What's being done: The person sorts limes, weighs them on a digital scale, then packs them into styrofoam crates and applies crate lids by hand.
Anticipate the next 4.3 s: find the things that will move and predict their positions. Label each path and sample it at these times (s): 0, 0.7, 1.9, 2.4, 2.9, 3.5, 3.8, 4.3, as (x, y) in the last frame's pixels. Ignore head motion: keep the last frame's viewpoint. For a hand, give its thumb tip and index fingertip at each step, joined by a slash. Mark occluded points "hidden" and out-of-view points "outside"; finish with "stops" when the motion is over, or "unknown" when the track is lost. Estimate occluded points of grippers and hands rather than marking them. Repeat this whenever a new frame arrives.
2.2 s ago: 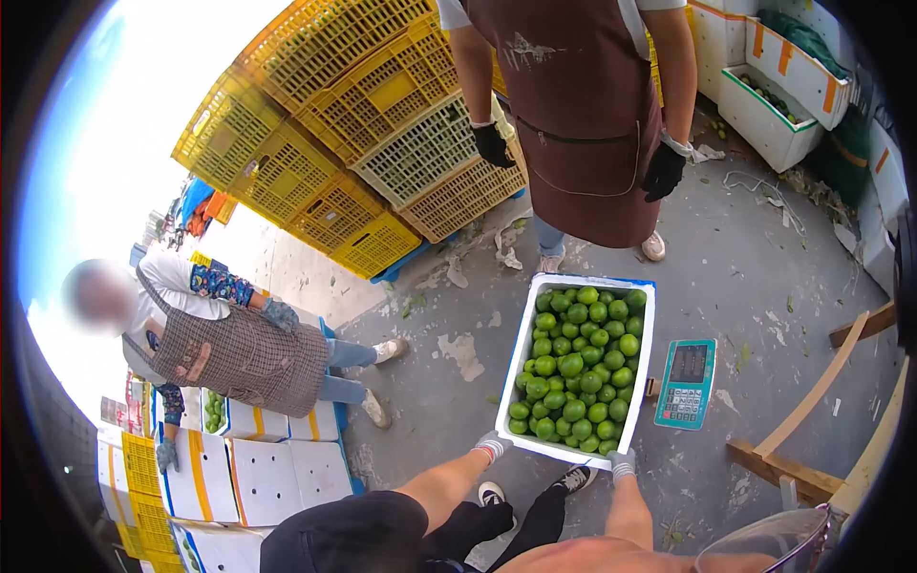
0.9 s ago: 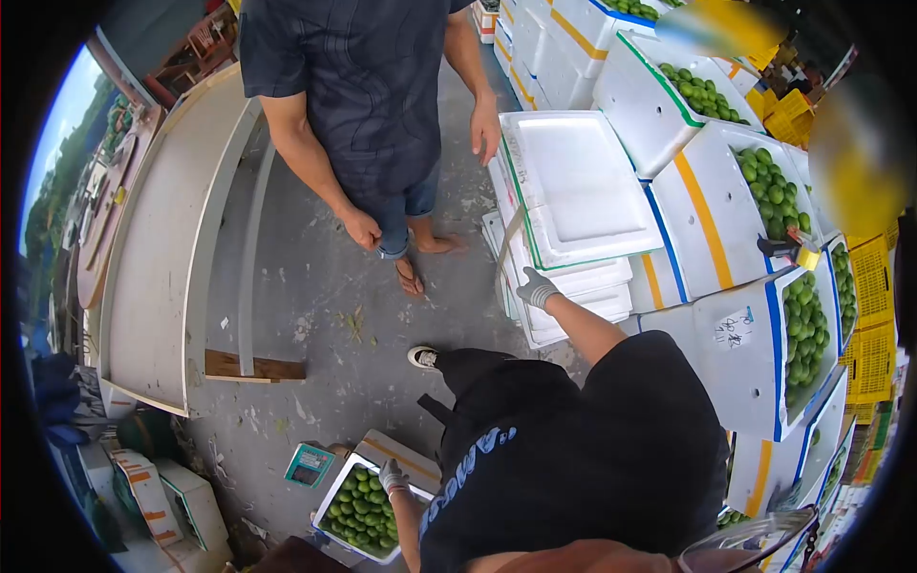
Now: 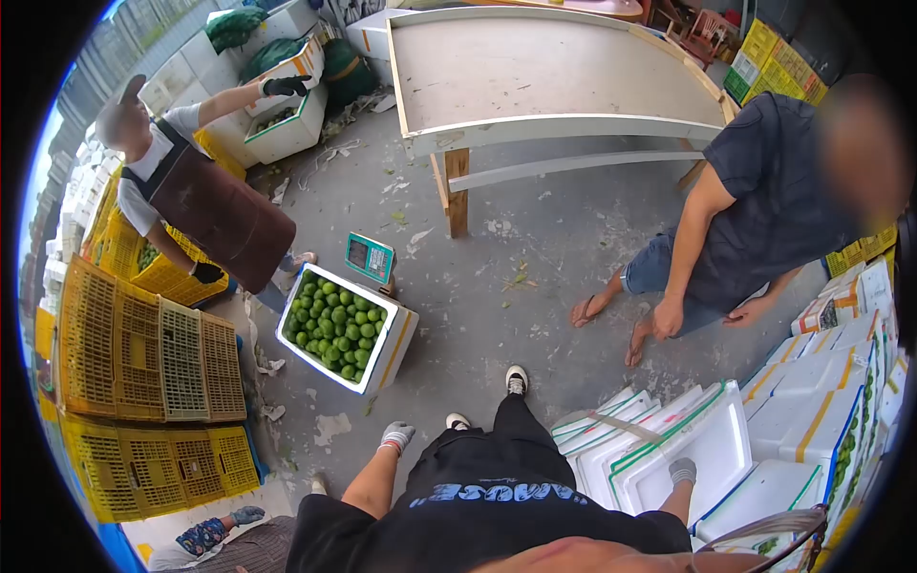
stack of white foam lids: (630, 451) (654, 446) stops
left hand: (411, 430)/(405, 425) (580, 335)/(582, 320) (397, 434)/(392, 431) (395, 453)/(392, 447) (422, 408)/(421, 401) (404, 458)/(405, 460) (412, 444)/(412, 441) (410, 462)/(405, 461)
right hand: (675, 468)/(677, 471) (674, 451)/(696, 440) (580, 445)/(583, 439) (576, 437)/(578, 434) (573, 459)/(577, 458) (573, 438)/(573, 440) (572, 439)/(574, 443) (583, 432)/(587, 433)

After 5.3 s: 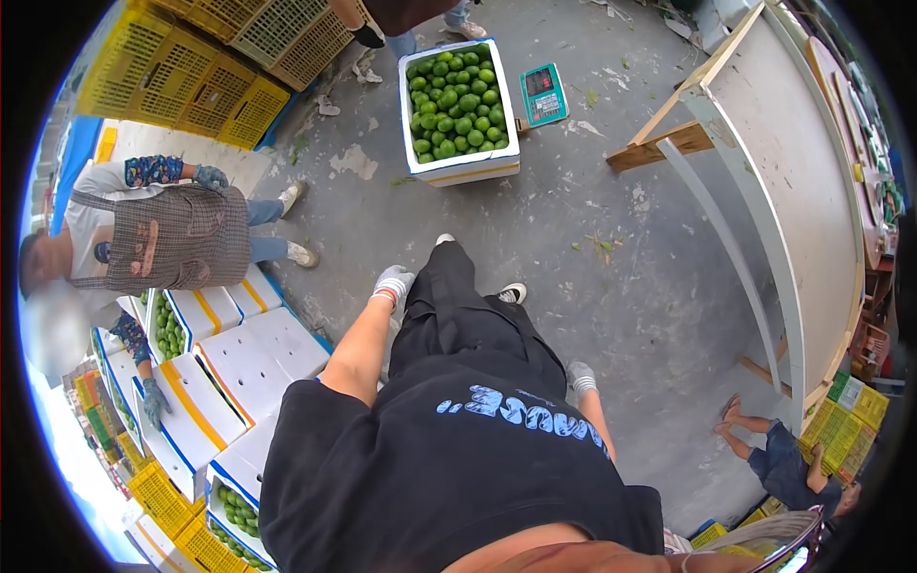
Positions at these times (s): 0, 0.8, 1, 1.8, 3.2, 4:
white foam crate of limes with blue tape: (458, 109) (450, 108) (456, 109) (446, 97) (460, 23) (549, 39)
left hand: (409, 276)/(403, 269) (414, 164)/(402, 168) (414, 160)/(410, 163) (396, 145)/(396, 144) (424, 48)/(422, 54) (525, 73)/(526, 77)
right hand: (567, 366)/(567, 371) (506, 139)/(514, 138) (502, 128)/(509, 129) (496, 128)/(501, 129) (522, 63)/(531, 68) (580, 57)/(596, 61)

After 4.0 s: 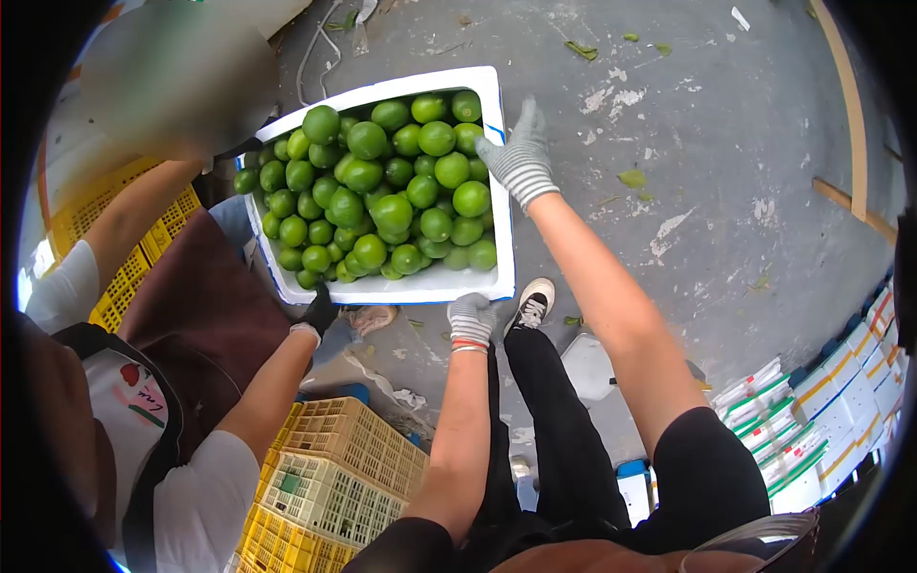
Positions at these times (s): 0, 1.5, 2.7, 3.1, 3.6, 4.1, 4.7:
white foam crate of limes with blue tape: (375, 192) hidden hidden hidden (347, 210) stops
stack of white foam lids: (769, 430) (769, 430) (800, 426) (835, 370) (845, 349) (865, 290) (871, 137)
white foam lid with green tape edge: (797, 480) (797, 480) (832, 467) hidden hidden hidden hidden
strip of clear packing tape: hidden (811, 473) (822, 446) (848, 438) hidden hidden hidden
left hand: (484, 292)/(480, 274) (888, 202)/(886, 200) unknown
right hand: (483, 134)/(514, 90) (795, 473)/(793, 471) (814, 473)/(811, 473) (854, 436)/(849, 438) unknown

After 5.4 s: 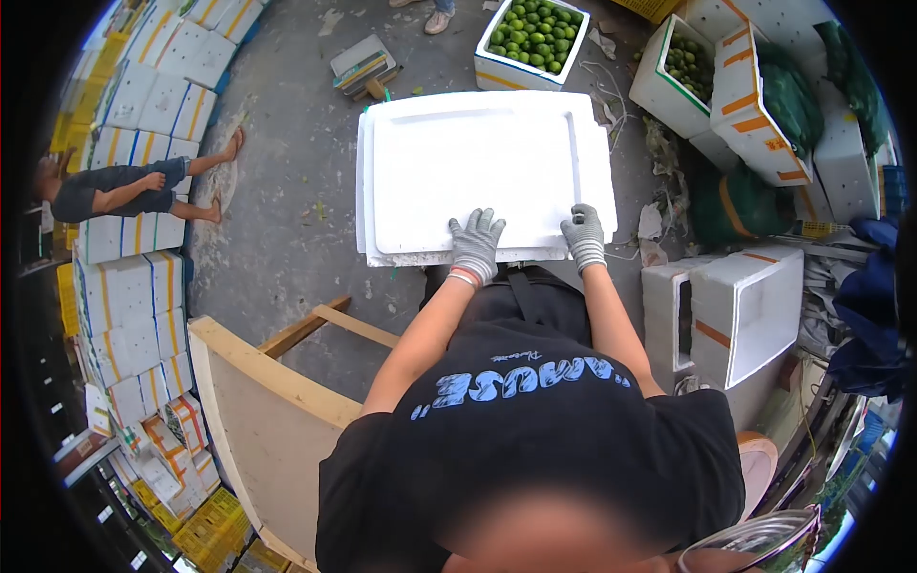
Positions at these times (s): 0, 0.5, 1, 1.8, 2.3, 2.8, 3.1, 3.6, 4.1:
stack of white foam lids: (484, 183) (481, 193) (468, 194) (458, 195) (456, 192) (454, 189) (468, 184) (499, 179) (512, 170)
white foam lid with green tape edge: (483, 172) (477, 184) (464, 182) (446, 181) (441, 179) (439, 172) (461, 165) (504, 159) (511, 161)
strip of clear packing tape: (576, 186) (533, 155) (495, 131) (485, 127) (483, 136) (486, 106) (497, 67) (506, 87) (488, 81)
left hand: (495, 255)/(500, 219) (490, 261)/(488, 229) (481, 267)/(473, 240) (477, 263)/(472, 240) (476, 263)/(472, 241) (477, 212)/(457, 185) (500, 139)/(468, 113) (499, 94)/(485, 84) (462, 80)/(458, 77)
right hand: (567, 223)/(577, 210) (622, 197)/(637, 182) (494, 139)/(499, 129) (486, 123)/(486, 133) (486, 125)/(482, 138) (499, 89)/(497, 97) (573, 48)/(572, 38) (535, 170)/(540, 171) (548, 194)/(553, 203)

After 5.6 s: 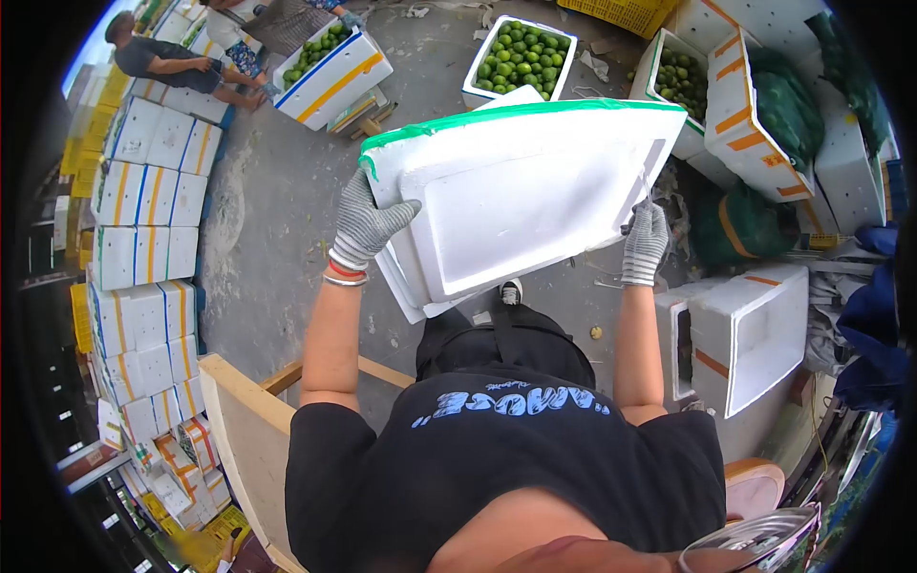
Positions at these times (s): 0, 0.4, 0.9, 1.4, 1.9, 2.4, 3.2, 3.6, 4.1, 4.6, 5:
stack of white foam lids: (494, 229) (520, 177) (518, 202) (528, 187) (550, 187) (663, 214) (663, 224) stops
white foam lid with green tape edge: (523, 193) (375, 256) (453, 213) (452, 205) (514, 197) (645, 209) outside (474, 4) outside (382, 15) (387, 19)
strip of clear packing tape: (639, 193) (676, 275) (622, 327) hidden hidden hidden hidden hidden hidden hidden hidden
left hand: (415, 206)/(393, 160) (223, 296)/(191, 238) (356, 246)/(350, 245) (373, 245)/(368, 248) (419, 222)/(405, 217) (585, 204)/(547, 201) (362, 193)/(364, 196) (350, 178)/(355, 179) (375, 29)/(373, 39) (360, 37)/(363, 45) (359, 43)/(364, 50)
right hand: (645, 204)/(636, 210) (725, 287)/(716, 285) (731, 441)/(723, 439) (613, 220)/(636, 207) (632, 207)/(635, 212) (620, 249)/(645, 225) (622, 50)/(663, 40) (517, 6)/(516, 15) outside outside outside

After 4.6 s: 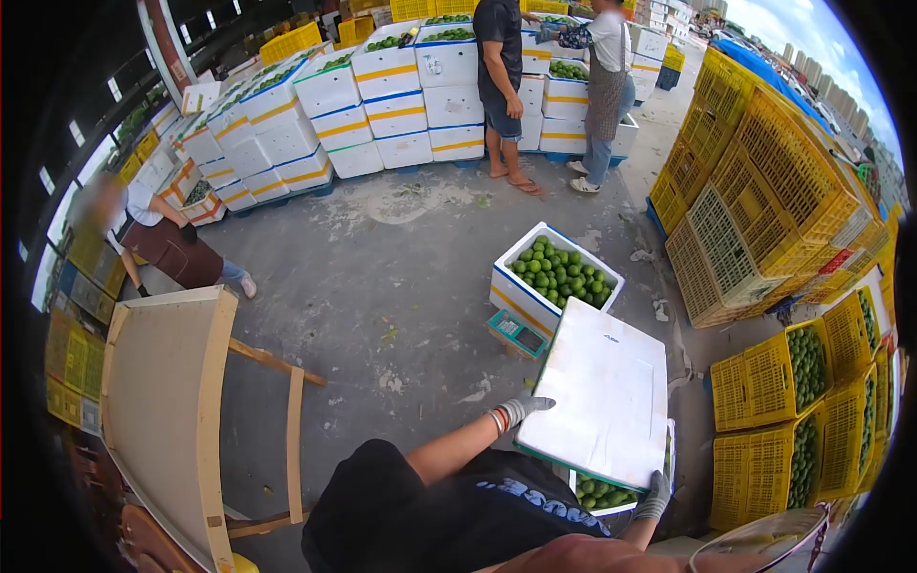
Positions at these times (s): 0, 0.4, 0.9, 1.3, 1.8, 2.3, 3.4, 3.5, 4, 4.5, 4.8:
white foam lid with green tape edge: (599, 394) (595, 401) (581, 399) (575, 408) (550, 454) (562, 445) (478, 436) (464, 432) (475, 425) (523, 433) (540, 436)
left hand: (555, 403)/(554, 395) (547, 403)/(547, 399) (531, 401)/(532, 400) (526, 413)/(524, 414) (518, 436)/(510, 440) (522, 432)/(517, 433) (470, 429)/(466, 429) (463, 430)/(459, 431) (457, 420)/(453, 424) (490, 422)/(482, 427) (507, 423)/(497, 428)
right hand: (658, 471)/(659, 468) (643, 483)/(647, 479) (634, 477)/(634, 473) (627, 487)/(628, 482) (602, 512)/(595, 513) (605, 513)/(605, 512) (528, 398)/(530, 402) (520, 401)/(523, 405) (552, 414)/(557, 419) (585, 460)/(587, 468) (584, 480)/(584, 488)

